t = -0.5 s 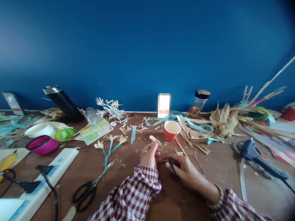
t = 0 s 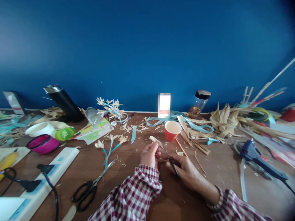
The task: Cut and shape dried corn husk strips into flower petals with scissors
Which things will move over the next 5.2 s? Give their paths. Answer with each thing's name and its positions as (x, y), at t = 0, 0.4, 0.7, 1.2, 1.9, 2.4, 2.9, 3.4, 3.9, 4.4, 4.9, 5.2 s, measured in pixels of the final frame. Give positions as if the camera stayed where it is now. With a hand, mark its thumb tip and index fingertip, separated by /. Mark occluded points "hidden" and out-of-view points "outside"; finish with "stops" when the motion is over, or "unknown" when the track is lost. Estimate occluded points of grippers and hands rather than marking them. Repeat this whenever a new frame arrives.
small black-handled scissors: (170, 160) (170, 160) (171, 158) (171, 159) (176, 155) (183, 149) (182, 149) (179, 150) (180, 149) (180, 150) stops
pale corn husk petal piece: (156, 141) (156, 141) (155, 141) (158, 141) (163, 143) (172, 148) (172, 148) (170, 149) stops
left hand: (159, 141)/(157, 144) (158, 141)/(157, 144) (158, 140)/(157, 144) (160, 142)/(159, 144) (167, 145)/(164, 149) (175, 152)/(170, 155) (175, 150)/(173, 150) (172, 149)/(170, 149) stops
right hand: (167, 165)/(162, 159) (167, 164)/(164, 164) (166, 162)/(162, 159) (166, 165)/(161, 159) (169, 159)/(167, 150) (176, 157)/(176, 148) (173, 156)/(178, 145) (171, 157)/(177, 146) (171, 157)/(177, 145) (171, 158)/(176, 146) (172, 158)/(176, 146) (171, 158)/(175, 148)

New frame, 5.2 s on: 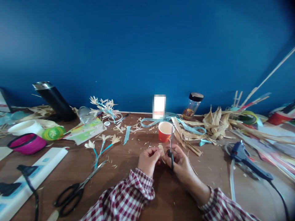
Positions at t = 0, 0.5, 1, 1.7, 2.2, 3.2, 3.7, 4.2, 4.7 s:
small black-handled scissors: (171, 152) (164, 159) stops
pale corn husk petal piece: (161, 149) (156, 150) (156, 150) (156, 151) (155, 150) (155, 150) (154, 150) (156, 151) (157, 153)
left hand: (163, 149)/(162, 152) (158, 144)/(156, 149) (158, 144)/(156, 148) (158, 144)/(156, 148) (157, 145)/(155, 148) (156, 145)/(154, 148) (156, 144)/(153, 149) (158, 145)/(155, 149) (159, 146)/(155, 150)
right hand: (162, 159)/(167, 149) (160, 167)/(155, 159) (160, 165)/(153, 157) (159, 165)/(154, 160) (159, 165)/(154, 160) (159, 163)/(155, 161) (158, 164)/(156, 162) (162, 164)/(157, 160) (161, 165)/(156, 162)

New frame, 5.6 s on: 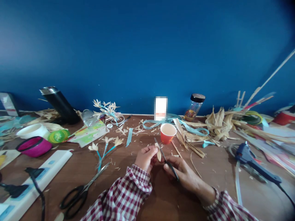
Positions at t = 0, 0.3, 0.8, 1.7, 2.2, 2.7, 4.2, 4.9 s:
small black-handled scissors: (166, 161) (165, 161) (165, 160) (165, 161) (165, 161) (164, 161) (176, 163) (181, 150)
pale corn husk petal piece: (159, 153) (159, 153) (158, 153) (157, 153) (157, 153) hidden (164, 171) (165, 150)
right hand: (164, 168)/(158, 163) (164, 169)/(158, 163) (162, 168)/(158, 163) (162, 167)/(157, 164) (162, 167)/(157, 162) (162, 168)/(159, 166) (171, 166)/(168, 158) (173, 152)/(177, 147)

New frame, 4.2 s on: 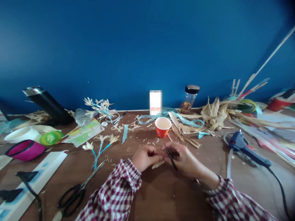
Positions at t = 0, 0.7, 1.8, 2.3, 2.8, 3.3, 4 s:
small black-handled scissors: (170, 156) (175, 143) (160, 152) (159, 155) stops
pale corn husk petal piece: (159, 164) (159, 144) (144, 135) (146, 136) stops
left hand: (161, 156)/(160, 157) (166, 147)/(164, 147) (149, 136)/(148, 139) stops
right hand: (166, 159)/(162, 151) (167, 145)/(171, 140) (158, 159)/(153, 155) (157, 163)/(152, 157) (157, 161)/(153, 158) stops

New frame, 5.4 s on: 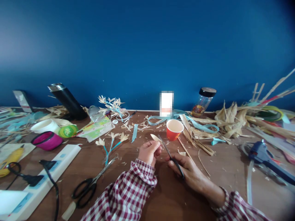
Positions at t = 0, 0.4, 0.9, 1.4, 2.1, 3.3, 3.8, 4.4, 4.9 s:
small black-handled scissors: (171, 158) (172, 158) (172, 159) (173, 159) (174, 155) (185, 149) (183, 147) (172, 155) (171, 157)
pale corn husk petal piece: (156, 139) (157, 139) (157, 139) (160, 141) (160, 141) (171, 148) (169, 146) (159, 139) (159, 139)
left hand: (162, 140)/(159, 144) (162, 141)/(159, 144) (162, 141)/(159, 145) (167, 143)/(162, 147) (165, 143)/(162, 147) (178, 152)/(174, 155) (175, 149)/(169, 155) (164, 140)/(162, 145) (165, 140)/(163, 144)
right hand: (169, 164)/(165, 163) (168, 165)/(167, 166) (168, 165)/(165, 164) (169, 166)/(166, 163) (171, 160)/(168, 157) (176, 156)/(178, 147) (176, 155)/(177, 147) (169, 163)/(164, 157) (169, 164)/(163, 160)

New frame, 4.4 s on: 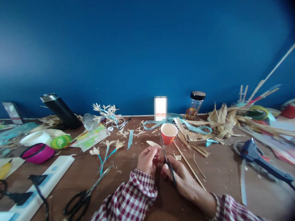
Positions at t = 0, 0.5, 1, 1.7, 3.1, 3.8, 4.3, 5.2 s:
right hand: (163, 169)/(158, 163) (163, 170)/(158, 166) (162, 170)/(159, 168) (165, 168)/(159, 166) (166, 166)/(160, 163) (162, 168)/(159, 170) (161, 168)/(161, 171) (160, 167)/(161, 163)

